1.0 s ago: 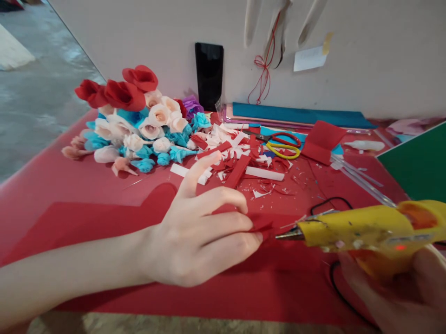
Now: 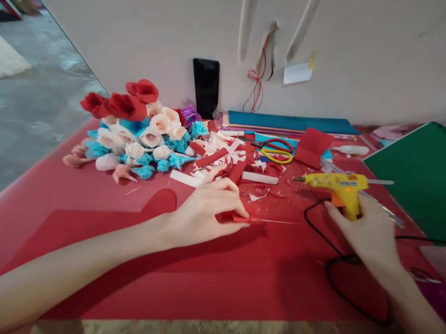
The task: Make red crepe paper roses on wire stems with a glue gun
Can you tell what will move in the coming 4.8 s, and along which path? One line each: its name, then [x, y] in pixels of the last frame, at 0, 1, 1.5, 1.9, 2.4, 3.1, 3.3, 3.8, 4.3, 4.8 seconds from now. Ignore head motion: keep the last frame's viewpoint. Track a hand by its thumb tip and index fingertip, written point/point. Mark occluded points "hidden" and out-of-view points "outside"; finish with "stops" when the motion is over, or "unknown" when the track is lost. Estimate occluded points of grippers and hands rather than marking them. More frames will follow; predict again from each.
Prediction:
yellow hot glue gun: [341, 186] [336, 194] stops
red crepe paper rose on wire stem: [237, 218] [261, 227] [258, 235] [259, 236] [257, 239] [253, 238] [252, 228] [253, 229] [244, 219] [240, 207]
left hand: [246, 219]/[243, 219] [246, 232]/[251, 237] [249, 239]/[251, 253] [247, 242]/[253, 248] [248, 245]/[252, 254] [245, 239]/[251, 252] [244, 234]/[250, 240] [246, 232]/[265, 221] [255, 237]/[261, 233] [256, 225]/[265, 211]
right hand: [328, 202]/[346, 208] [273, 232]/[268, 220] [272, 246]/[262, 245] [272, 248]/[265, 253] [271, 251]/[266, 261] [266, 246]/[265, 252] [268, 237]/[263, 237] [263, 232]/[263, 242] [261, 231]/[255, 241] [260, 216]/[246, 222]

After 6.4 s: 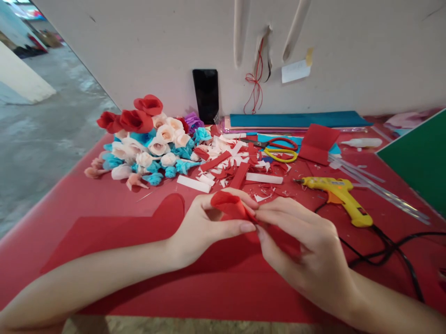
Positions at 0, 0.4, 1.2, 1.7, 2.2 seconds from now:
red crepe paper rose on wire stem: [233, 206] [233, 212] [238, 224] stops
left hand: [252, 228]/[254, 216] [259, 236]/[256, 223] [249, 236]/[256, 229] [249, 231]/[254, 226] [253, 230]/[253, 224]
right hand: [263, 227]/[250, 221] [258, 228]/[252, 225] [264, 237]/[260, 239] [265, 233]/[263, 237] [265, 231]/[264, 234]

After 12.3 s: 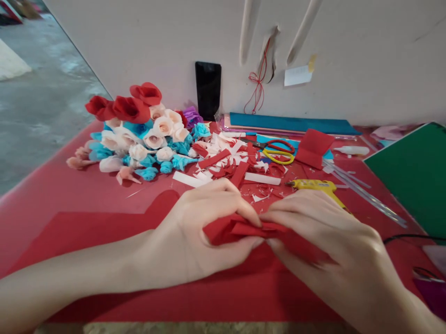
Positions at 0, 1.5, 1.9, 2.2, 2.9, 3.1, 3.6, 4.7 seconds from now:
red crepe paper rose on wire stem: [236, 228] [235, 225] [235, 225] [234, 225] [232, 222] [233, 222] [243, 228] [267, 220]
left hand: [254, 232]/[258, 229] [254, 230]/[253, 227] [259, 232]/[251, 226] [259, 232]/[252, 228] [254, 224]/[252, 220] [251, 220]/[252, 217] [248, 228]/[257, 224] [254, 225]/[259, 221]
right hand: [275, 229]/[268, 227] [266, 236]/[256, 224] [296, 237]/[278, 226] [294, 240]/[276, 222] unknown

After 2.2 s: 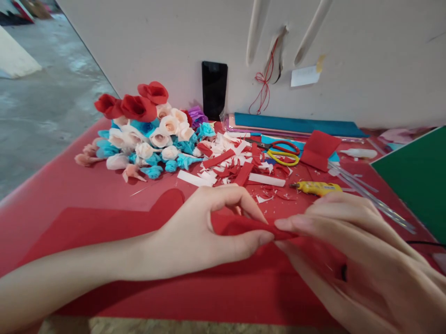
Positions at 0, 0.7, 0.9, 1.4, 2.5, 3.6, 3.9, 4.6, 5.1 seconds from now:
red crepe paper rose on wire stem: [242, 225] [240, 222] [241, 222] [251, 229] [275, 222] [271, 221] [272, 219] [251, 202] [240, 227]
red crepe paper petal: hidden hidden hidden hidden hidden hidden hidden [221, 207] [194, 208]
left hand: [268, 234]/[261, 230] [262, 226]/[261, 221] [260, 222]/[260, 219] [256, 229]/[265, 226] [263, 226]/[268, 223] [260, 239]/[263, 233] [260, 244]/[277, 221] [220, 196]/[226, 198] [194, 211]/[200, 206]

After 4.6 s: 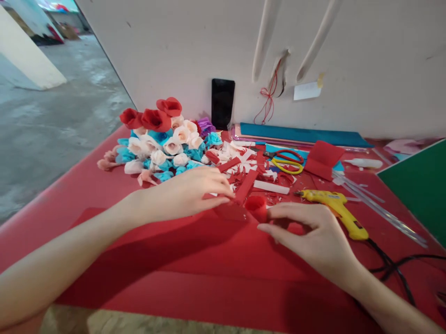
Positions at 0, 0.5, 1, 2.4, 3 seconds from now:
red crepe paper rose on wire stem: [256, 207] [246, 232] [245, 233] [306, 221] [301, 216]
red crepe paper petal: [229, 211] [203, 212] [210, 211] [286, 215] [280, 214]
left hand: [228, 201]/[233, 203] [203, 214]/[207, 210] [203, 212]/[204, 214] [285, 219]/[331, 196] [296, 233]/[314, 200]
right hand: [262, 226]/[264, 225] [252, 244]/[258, 246] [253, 245]/[258, 248] [281, 226]/[285, 215] [278, 224]/[280, 216]

